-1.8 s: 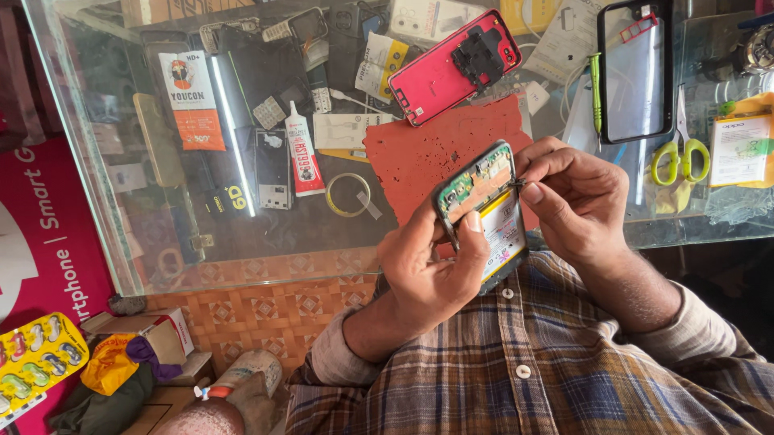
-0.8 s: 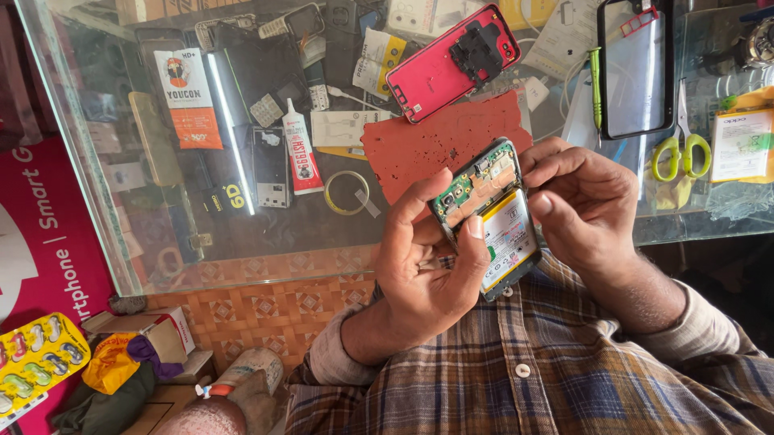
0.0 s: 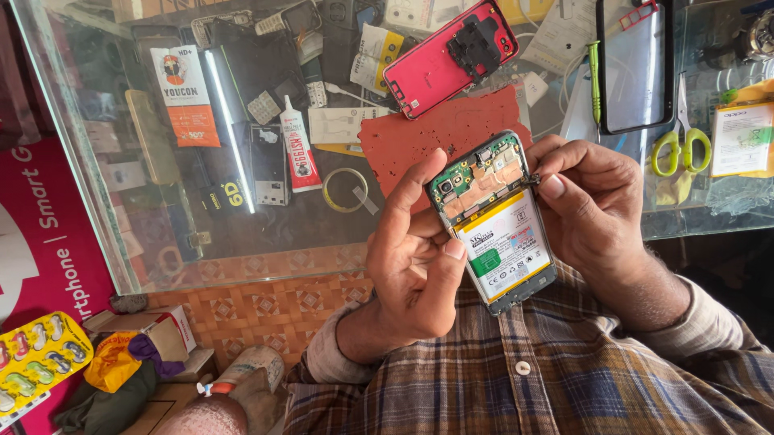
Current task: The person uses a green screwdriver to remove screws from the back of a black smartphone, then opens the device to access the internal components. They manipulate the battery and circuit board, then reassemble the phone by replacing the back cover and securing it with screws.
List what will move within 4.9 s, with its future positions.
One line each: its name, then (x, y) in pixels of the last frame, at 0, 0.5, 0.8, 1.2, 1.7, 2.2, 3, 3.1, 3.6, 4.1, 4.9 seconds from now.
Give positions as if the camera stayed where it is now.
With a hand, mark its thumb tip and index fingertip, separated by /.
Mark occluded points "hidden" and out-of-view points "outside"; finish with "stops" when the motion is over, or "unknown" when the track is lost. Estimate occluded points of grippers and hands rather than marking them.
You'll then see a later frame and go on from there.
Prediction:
black smartphone with exposed battery and circuit board: (492, 222) (494, 222) (491, 217) (489, 212) (500, 203) (504, 214) (507, 214) (507, 215) (509, 215) (513, 230) (510, 222)
left hand: (452, 237)/(425, 160) (457, 241)/(430, 167) (453, 229)/(427, 156) (453, 219)/(425, 147) (469, 204)/(448, 134) (468, 218)/(448, 142) (476, 237)/(456, 167) (478, 237)/(458, 167) (472, 236)/(452, 164) (465, 237)/(447, 160) (494, 241)/(463, 176)
right hand: (548, 180)/(543, 188) (550, 181)/(544, 185) (549, 176)/(541, 182) (544, 171)/(535, 175) (553, 166)/(546, 171) (563, 178)/(554, 182) (557, 197)/(558, 180) (554, 189)/(561, 179) (565, 182)/(563, 184) (588, 208)/(580, 199) (559, 209)/(572, 194)

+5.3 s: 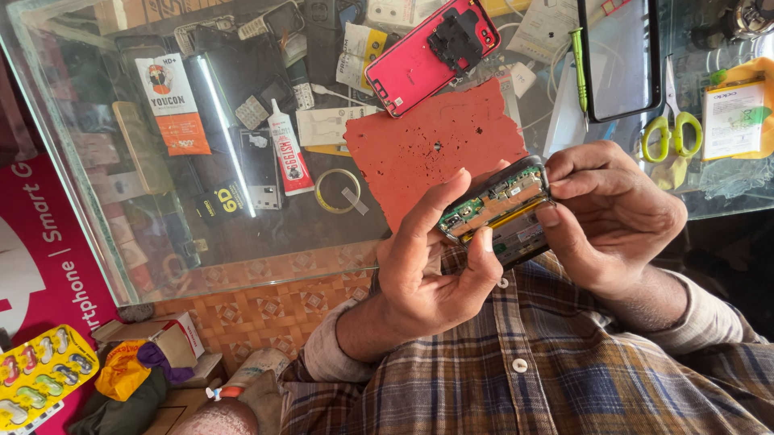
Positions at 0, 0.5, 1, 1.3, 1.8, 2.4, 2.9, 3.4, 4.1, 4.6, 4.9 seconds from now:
black smartphone with exposed battery and circuit board: (499, 217) (496, 215) (505, 225) (504, 226) (498, 225) (491, 215) (483, 230) (470, 237) (468, 236) (467, 235) (487, 219)
left hand: (487, 236)/(458, 172) (472, 228)/(424, 154) (487, 250)/(433, 174) (482, 252)/(442, 180) (470, 246)/(446, 208) (458, 237)/(431, 195) (454, 241)/(426, 204) (450, 240)/(423, 210) (450, 239)/(422, 208) (450, 239)/(422, 204) (448, 224)/(415, 180)
right hand: (546, 200)/(556, 187) (544, 192)/(547, 188) (558, 199)/(554, 198) (559, 211)/(560, 198) (526, 245)/(536, 227) (526, 248)/(534, 227) (518, 257)/(528, 247) (503, 264)/(519, 261) (493, 272)/(508, 259) (498, 267)/(514, 260) (511, 253)/(522, 235)

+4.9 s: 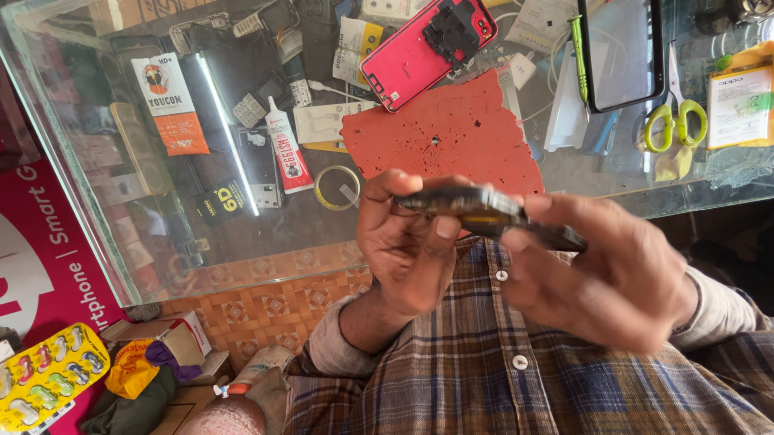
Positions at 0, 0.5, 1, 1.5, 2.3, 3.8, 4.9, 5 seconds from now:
black smartphone with exposed battery and circuit board: (486, 214) (493, 220) (497, 227) (505, 231) (509, 237) (520, 245) (498, 216) (495, 216)
left hand: (447, 220)/(412, 176) (448, 225)/(415, 168) (456, 247)/(423, 191) (473, 256)/(446, 213) (486, 262)/(468, 231) (505, 273)/(498, 249) (484, 242)/(459, 192) (476, 236)/(448, 187)
right hand: (511, 248)/(522, 230) (603, 209)/(589, 188) (605, 209)/(591, 197) (553, 245)/(562, 184) (549, 249)/(551, 199) (560, 225)/(556, 205) (542, 201)/(535, 181) (544, 207)/(537, 181)

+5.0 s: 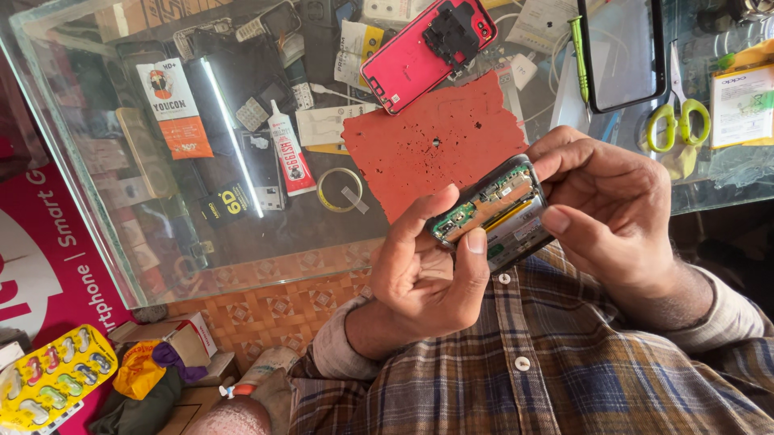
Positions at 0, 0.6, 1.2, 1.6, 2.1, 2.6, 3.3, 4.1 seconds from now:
black smartphone with exposed battery and circuit board: (496, 217) (498, 214) (455, 161) (441, 152) (449, 157) (465, 160) stops
green screwdriver: (580, 63) (580, 63) (580, 63) (580, 63) (580, 63) (580, 63) (580, 63) (573, 107)
left hand: (477, 238)/(449, 189) (477, 227)/(451, 176) (419, 151)/(392, 105) (361, 130)/(429, 63) (391, 149)/(466, 103) (462, 128)/(459, 112) (478, 123)/(473, 119) (468, 119)/(466, 112)
right hand: (546, 208)/(538, 182) (532, 188)/(532, 181) (518, 158)/(484, 146) (491, 171)/(472, 177) (488, 171)/(467, 168) (493, 163)/(491, 162) (531, 120)/(540, 119) (542, 126)/(546, 106)

